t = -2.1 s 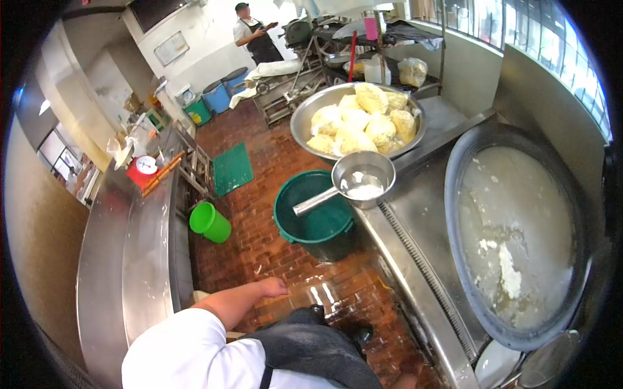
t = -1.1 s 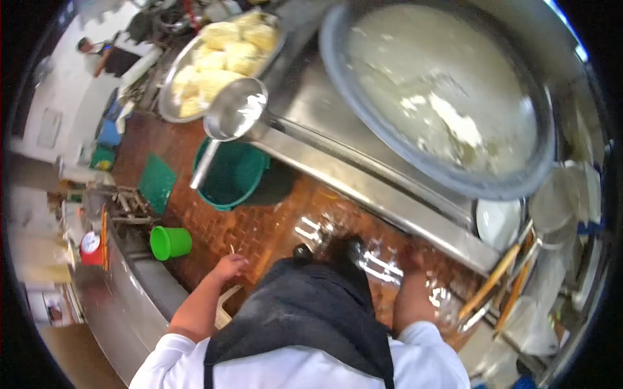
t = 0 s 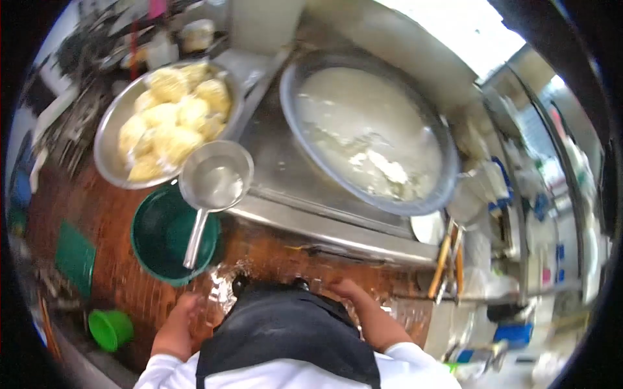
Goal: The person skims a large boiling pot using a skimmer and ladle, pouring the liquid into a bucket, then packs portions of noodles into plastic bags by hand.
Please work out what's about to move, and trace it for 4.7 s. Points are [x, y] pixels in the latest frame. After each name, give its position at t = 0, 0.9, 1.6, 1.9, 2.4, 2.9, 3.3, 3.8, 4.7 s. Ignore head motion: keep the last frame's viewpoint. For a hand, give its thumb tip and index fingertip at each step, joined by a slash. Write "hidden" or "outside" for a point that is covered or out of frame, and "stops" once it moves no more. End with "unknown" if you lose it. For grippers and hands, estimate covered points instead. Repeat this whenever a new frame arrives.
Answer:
mesh skimmer with light wooden handle: [457, 218] [457, 218] [497, 190] [480, 149] [404, 135] [370, 150] [350, 153] [339, 171] [408, 153]
left hand: [202, 294]/[202, 300] [195, 274]/[195, 281] [218, 269]/[214, 277] [220, 267]/[218, 277] [221, 299]/[222, 306] [212, 283]/[212, 290] [203, 289]/[203, 295] [200, 281]/[199, 285] [204, 281]/[203, 288]
right hand: [328, 285]/[329, 286] [435, 273]/[443, 275] [457, 240]/[462, 240] [462, 190]/[463, 188] [410, 172]/[410, 172] [384, 188]/[380, 184] [385, 217]/[371, 208] [351, 283]/[354, 262] [390, 260]/[395, 252]

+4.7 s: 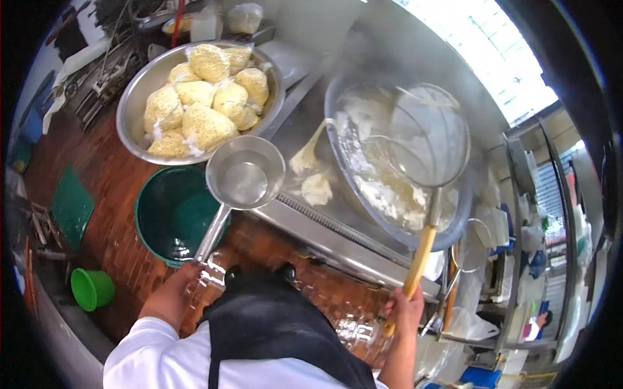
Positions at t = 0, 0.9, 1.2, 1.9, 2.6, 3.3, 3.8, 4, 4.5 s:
mesh skimmer with light wooden handle: [436, 193] [382, 202] [368, 168] [368, 194] [459, 171] [431, 141] [396, 130] [382, 138] [367, 153]
left hand: [204, 269]/[201, 275] [211, 272]/[209, 277] [199, 272]/[196, 275] [202, 272]/[199, 275] [204, 268]/[200, 275] [223, 277]/[224, 283] [221, 288]/[220, 294] [224, 274]/[222, 279] [209, 270]/[204, 274]
right hand: [398, 291]/[405, 285] [408, 243]/[398, 240] [392, 215]/[377, 208] [359, 308]/[368, 288] [426, 248]/[430, 246] [423, 163]/[424, 165] [400, 165]/[399, 164] [400, 187]/[392, 182] [386, 249]/[384, 235]

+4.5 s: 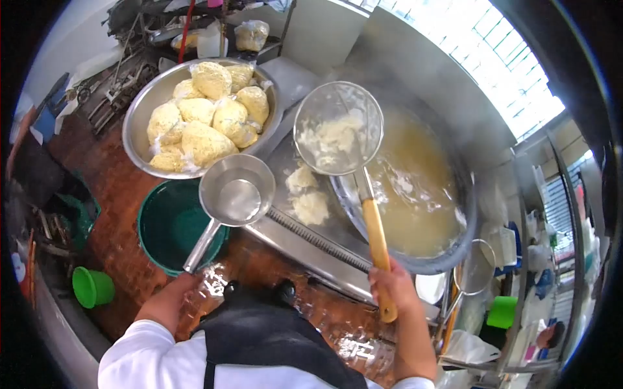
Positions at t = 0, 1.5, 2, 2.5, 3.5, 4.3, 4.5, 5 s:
mesh skimmer with light wooden handle: [360, 173] [347, 191] [341, 188] [335, 187] [450, 180] [429, 188] [415, 189] [384, 195]
right hand: [372, 273]/[371, 258] [339, 288]/[342, 280] unknown

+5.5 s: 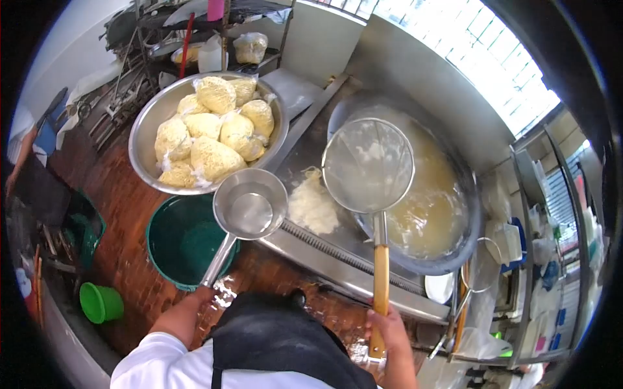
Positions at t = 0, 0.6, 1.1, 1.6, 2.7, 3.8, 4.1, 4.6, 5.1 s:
mesh skimmer with light wooden handle: [379, 215] [366, 222] [435, 203] [469, 198] [396, 156] [371, 218] [382, 210] [487, 208] [436, 197]
left hand: [221, 293]/[215, 297] [215, 294]/[210, 297] [223, 291]/[220, 294] [225, 307]/[224, 308] [220, 300]/[219, 303] [216, 293]/[213, 294] [209, 294]/[204, 300] [235, 292]/[233, 296] [230, 312]/[230, 318]
right hand: [371, 313]/[371, 302] [363, 325]/[366, 316] [405, 295]/[409, 287] [450, 234]/[450, 236] [395, 187]/[397, 191] [362, 329]/[365, 314] [370, 315]/[374, 306] [463, 246]/[464, 245] [427, 236]/[426, 238]

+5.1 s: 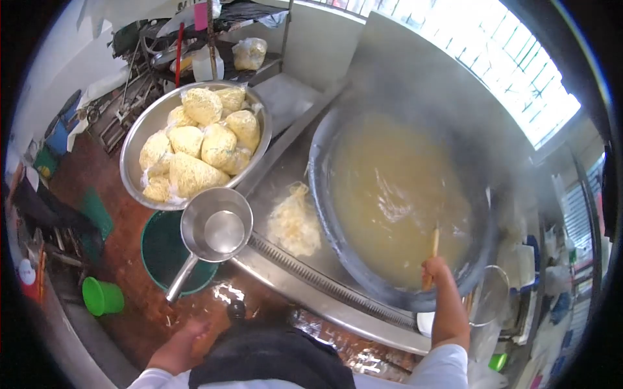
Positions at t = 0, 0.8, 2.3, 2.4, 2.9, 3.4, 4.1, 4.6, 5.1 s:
mesh skimmer with light wooden handle: [438, 220] [358, 254] [454, 225] [476, 231] [466, 206] [410, 196] [344, 242] [339, 237] [352, 231]
left hand: [208, 322]/[209, 327] [200, 306]/[200, 308] [200, 306]/[198, 306] [200, 305]/[199, 307] [210, 313]/[208, 318] [210, 320]/[208, 324] [196, 306]/[193, 309] [198, 308]/[196, 307] [201, 307]/[198, 304]
right hand: [423, 264]/[423, 266] [381, 320]/[368, 312] [398, 333]/[406, 329] [420, 322]/[424, 322] [453, 246]/[452, 247] [405, 249]/[406, 246] [361, 321]/[349, 308] [319, 345]/[325, 331] [330, 345]/[338, 333]

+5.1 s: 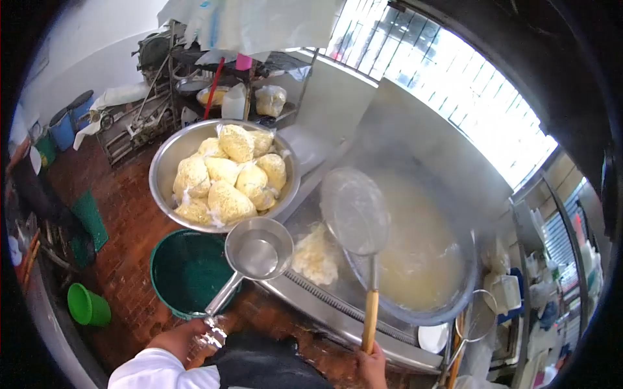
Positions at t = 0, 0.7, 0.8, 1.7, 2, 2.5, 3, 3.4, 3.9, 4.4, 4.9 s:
mesh skimmer with light wooden handle: [374, 257] [460, 264] [445, 268] [378, 270] [376, 270] [369, 264] [368, 260] [460, 253] [446, 268] [404, 285] [383, 276]
left hand: [213, 331]/[208, 328] [226, 334]/[222, 337] [225, 337]/[223, 342] [215, 330]/[211, 336] [208, 318]/[208, 323] [224, 276]/[243, 290] [215, 277]/[229, 292] [201, 329]/[198, 331] [223, 327]/[222, 331] [208, 348]/[207, 353] [209, 328]/[207, 330]
right hand: [358, 351]/[364, 341] [444, 299]/[443, 299] [433, 300]/[431, 301] [397, 323]/[385, 315] [388, 342]/[377, 332] [354, 362]/[359, 349] [357, 356]/[361, 343] [428, 319]/[432, 318] [437, 308]/[435, 309] [408, 324]/[406, 323] [397, 342]/[389, 336]

